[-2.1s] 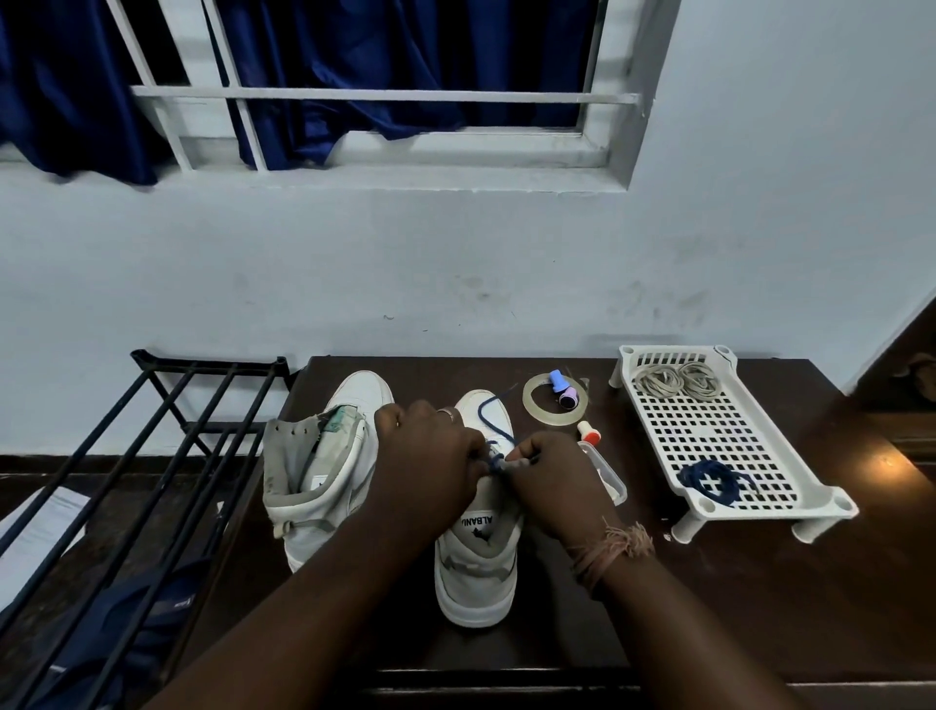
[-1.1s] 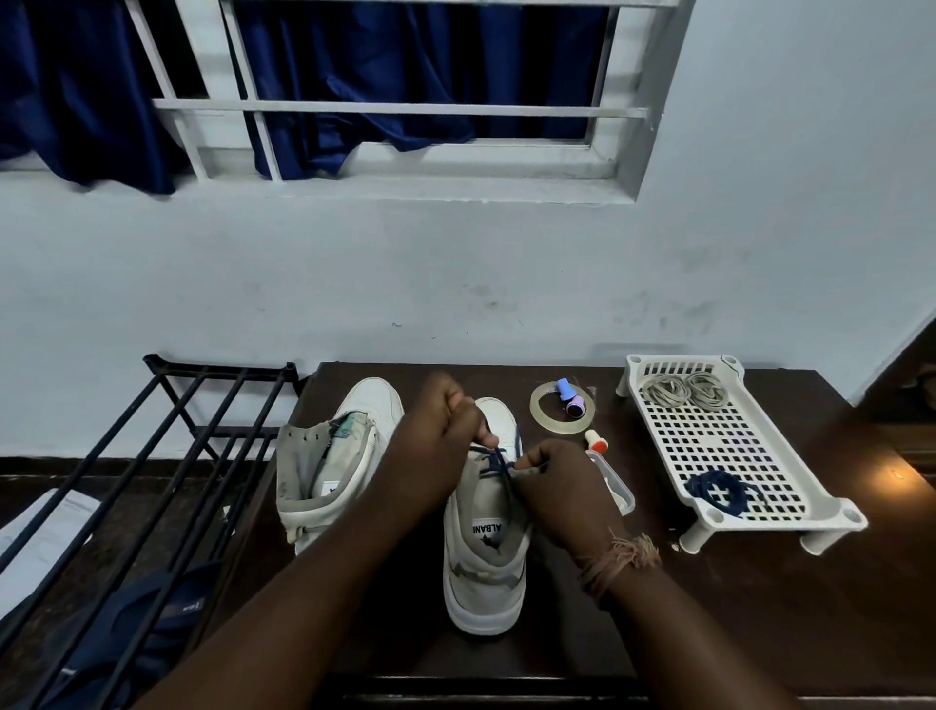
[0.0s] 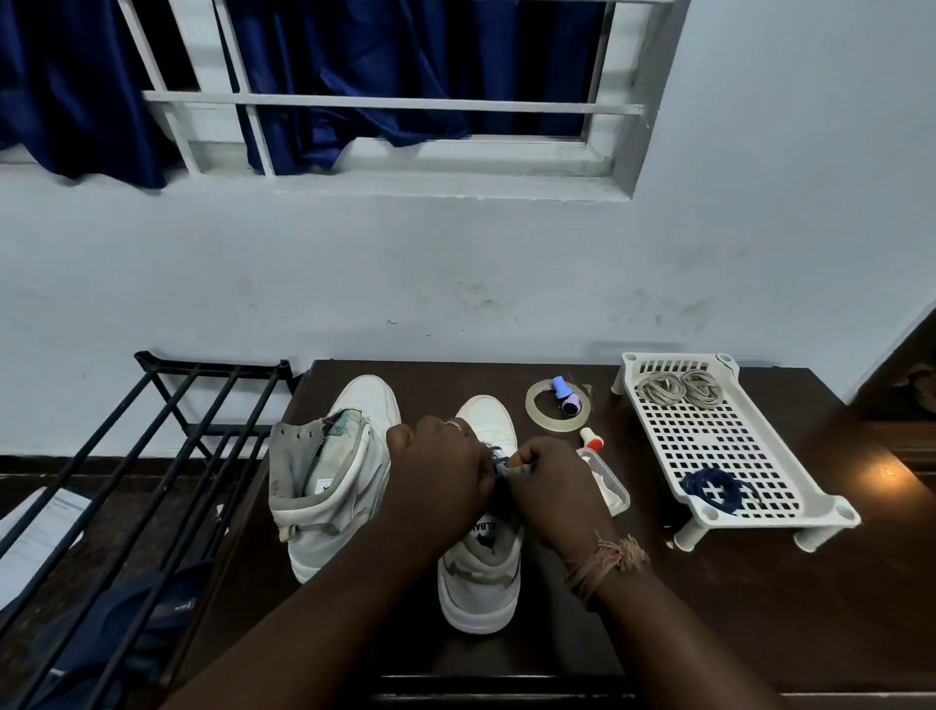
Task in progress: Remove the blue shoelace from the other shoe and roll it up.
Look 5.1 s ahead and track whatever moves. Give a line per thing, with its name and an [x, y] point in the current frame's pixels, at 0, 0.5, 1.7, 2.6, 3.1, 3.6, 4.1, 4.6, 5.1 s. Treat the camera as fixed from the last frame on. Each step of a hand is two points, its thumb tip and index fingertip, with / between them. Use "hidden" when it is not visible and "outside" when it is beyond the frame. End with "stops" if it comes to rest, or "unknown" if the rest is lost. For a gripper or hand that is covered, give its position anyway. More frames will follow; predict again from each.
blue shoelace: [497, 461] [479, 456] [468, 449] [480, 450] [478, 449] [513, 444] [501, 457] stops
left hand: [489, 473]/[474, 478] [444, 379]/[449, 384] [446, 455]/[448, 469] [448, 454]/[453, 466] [445, 455]/[452, 468] [443, 459]/[450, 471] [485, 454]/[479, 458] [451, 471]/[467, 458] [497, 456]/[489, 459]
right hand: [510, 470]/[512, 474] [512, 466]/[514, 471] [486, 471]/[483, 459] [496, 458]/[499, 460] [489, 463]/[484, 453] [544, 388]/[543, 402] [488, 470]/[498, 463] [534, 482]/[528, 477] [526, 441]/[532, 438]

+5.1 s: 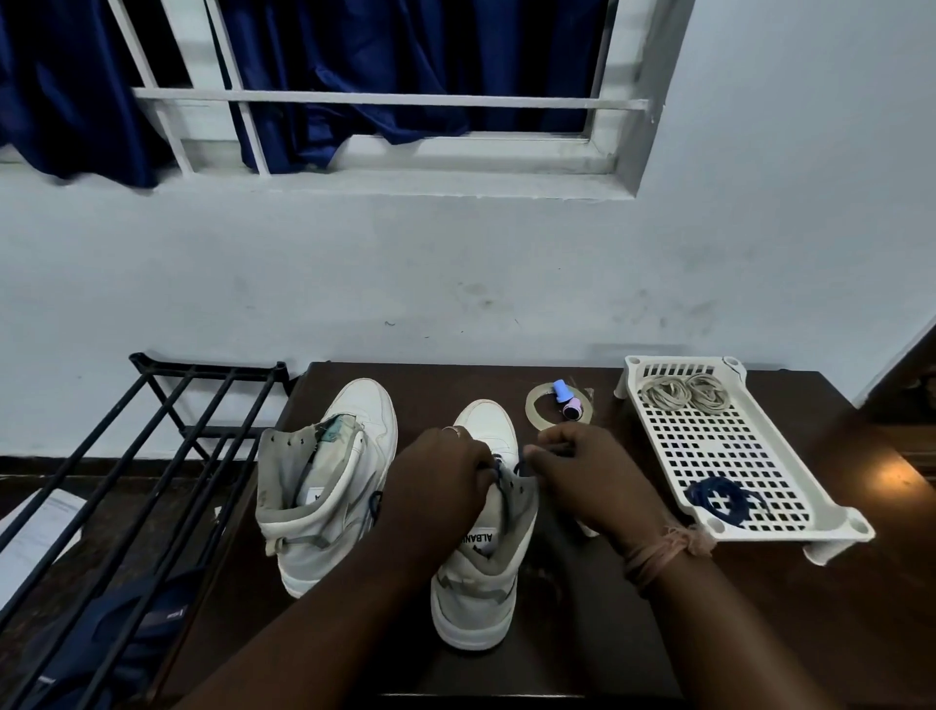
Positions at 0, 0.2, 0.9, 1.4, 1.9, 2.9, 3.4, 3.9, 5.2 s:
blue shoelace: [506, 467] [493, 459] [493, 460] [490, 458] [484, 450] [487, 453] [445, 466] [482, 458] [476, 457]
left hand: [495, 465]/[487, 468] [483, 451]/[485, 456] [470, 453]/[475, 463] [498, 463]/[490, 451] [463, 406]/[475, 412] [462, 425]/[472, 432] [405, 347]/[412, 356] [453, 426]/[462, 417] [449, 465]/[446, 477]
right hand: [524, 450]/[531, 447] [495, 464]/[518, 462] [517, 474]/[518, 478] [513, 471]/[515, 476] [510, 468]/[517, 473] [512, 471]/[517, 478] [513, 473]/[516, 475] [497, 479]/[488, 455] [507, 477]/[494, 454]

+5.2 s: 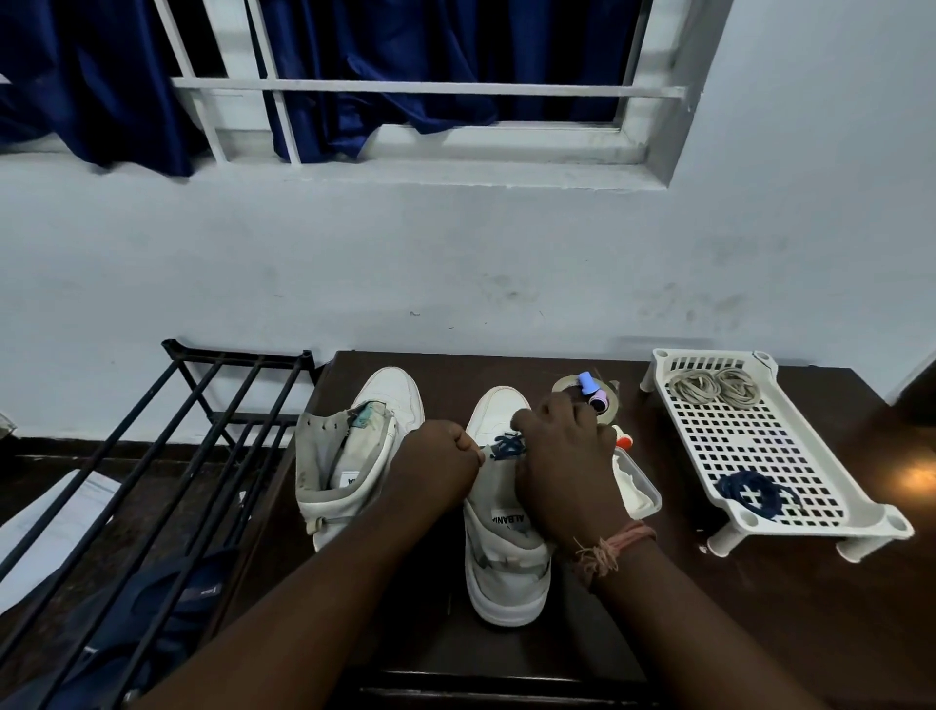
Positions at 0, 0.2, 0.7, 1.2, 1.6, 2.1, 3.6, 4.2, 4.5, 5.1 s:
blue shoelace: [506, 445] [502, 446] [499, 445] [501, 443] [510, 441] [514, 435] [519, 443] [526, 446] [519, 440] [527, 442]
left hand: [478, 452]/[476, 464] [479, 452]/[475, 464] [483, 450]/[483, 459] [484, 450]/[485, 458] [489, 448]/[484, 457] [488, 444]/[471, 462] [485, 430]/[492, 438] [509, 456]/[505, 452] [480, 426]/[491, 421] [494, 425]/[501, 438]
right hand: [537, 465]/[524, 442] [535, 458]/[533, 454] [519, 456]/[519, 456] [519, 458]/[512, 447] [525, 396]/[546, 418] [552, 389]/[540, 408] [550, 456]/[542, 455] stops

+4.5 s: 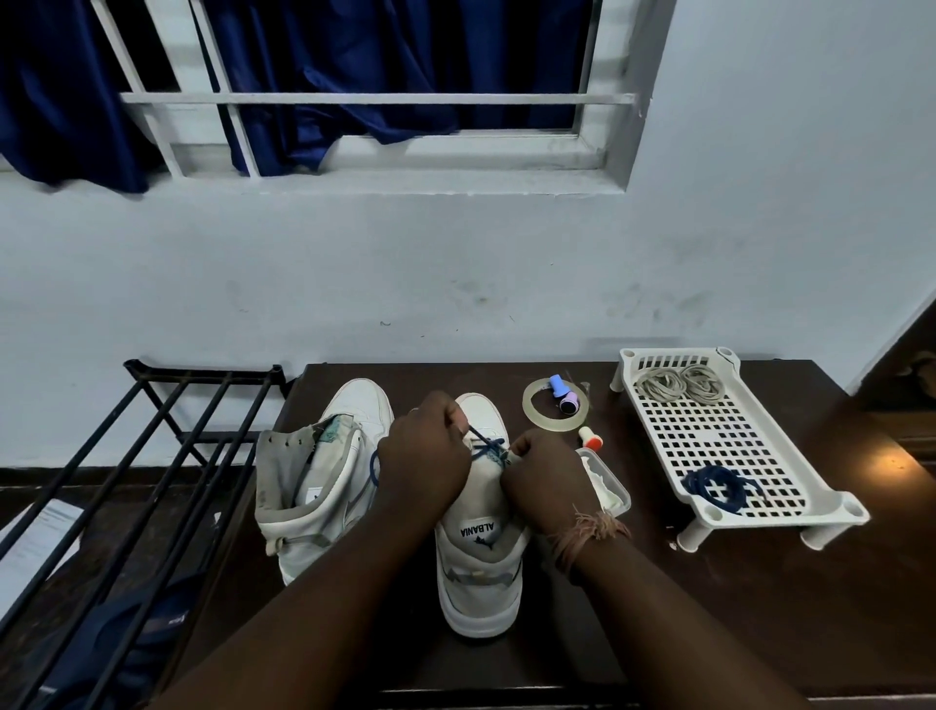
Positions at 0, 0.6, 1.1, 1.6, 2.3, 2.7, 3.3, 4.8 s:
blue shoelace: [486, 447] [494, 448] [496, 439] [488, 447] [490, 450] [477, 436] [443, 427] [441, 434]
left hand: [446, 434]/[457, 429] [461, 432]/[468, 445] [494, 437]/[474, 440] [458, 436]/[453, 437] [477, 458]/[466, 447] [447, 410]/[449, 405] [472, 442]/[434, 397] [448, 458]/[448, 464]
right hand: [518, 464]/[511, 461] [519, 462]/[512, 459] [516, 463]/[520, 449] [517, 465]/[518, 451] [516, 467]/[521, 445] [516, 469]/[507, 446] [488, 467]/[484, 454] [491, 472]/[491, 472]

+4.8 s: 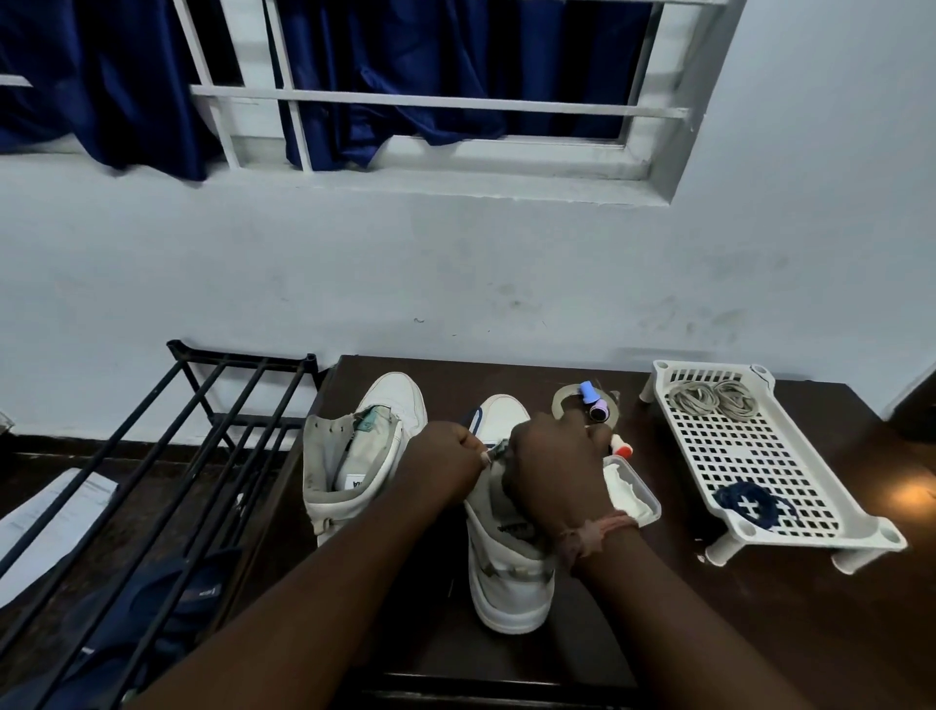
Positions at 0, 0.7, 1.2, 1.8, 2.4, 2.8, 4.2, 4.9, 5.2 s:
blue shoelace: [480, 432] [480, 431] [518, 448] [537, 445] [516, 446] [528, 464] [562, 452] [565, 446] [556, 449]
white high-top sneaker: [507, 524] [507, 523] [514, 523] [516, 524] [516, 525] [485, 520] stops
left hand: [485, 456]/[484, 462] [486, 457]/[491, 461] [484, 457]/[489, 462] [480, 454]/[475, 472] [473, 462]/[470, 475] [470, 468]/[482, 459] [460, 464]/[461, 465] stops
right hand: [527, 472]/[528, 472] [528, 473]/[522, 463] [536, 418]/[554, 431] [582, 374]/[576, 400] [545, 409]/[538, 426] [546, 465]/[546, 477] [571, 374]/[573, 408] [574, 374]/[578, 403] [529, 458]/[542, 474]

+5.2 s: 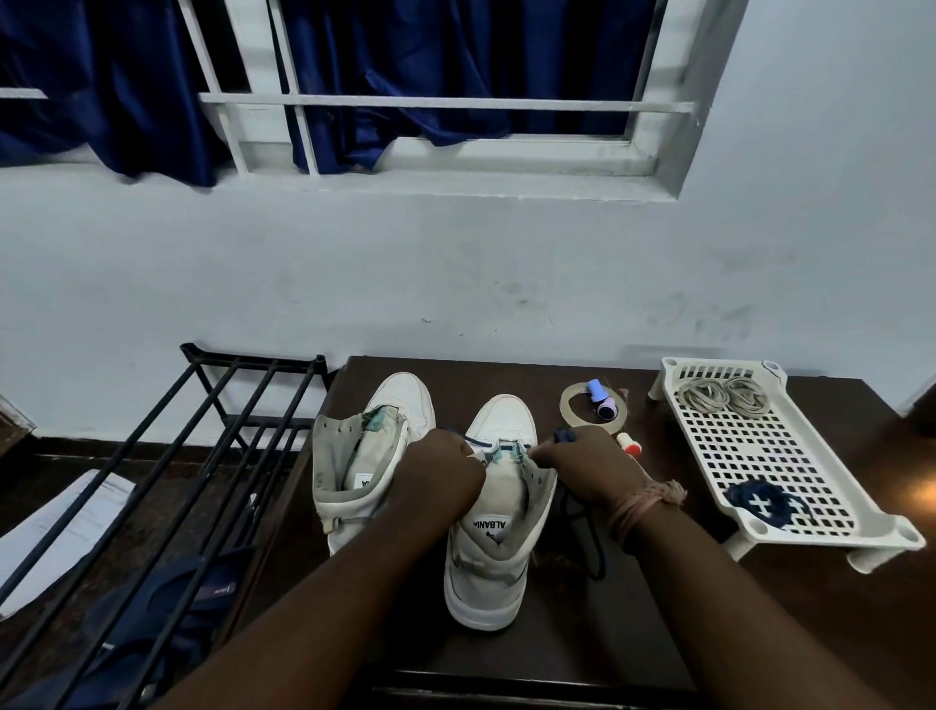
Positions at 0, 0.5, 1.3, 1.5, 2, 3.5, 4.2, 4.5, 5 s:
blue shoelace: [563, 447] [571, 444] [577, 413] [586, 399] [581, 408] [482, 408] [580, 544] [480, 433] [539, 454]
left hand: [467, 462]/[471, 468] [469, 461]/[470, 469] [469, 463]/[471, 468] [471, 462]/[466, 472] [520, 427]/[514, 385] [490, 422]/[486, 372] [508, 447]/[537, 429] [473, 418]/[473, 392] [510, 458]/[541, 428]
right hand: [536, 456]/[549, 472] [544, 408]/[558, 441] [575, 372]/[610, 402] [590, 375]/[618, 403] [547, 363]/[574, 408] [521, 451]/[509, 459] [518, 439]/[518, 444] [503, 468]/[496, 476] [549, 418]/[537, 413]

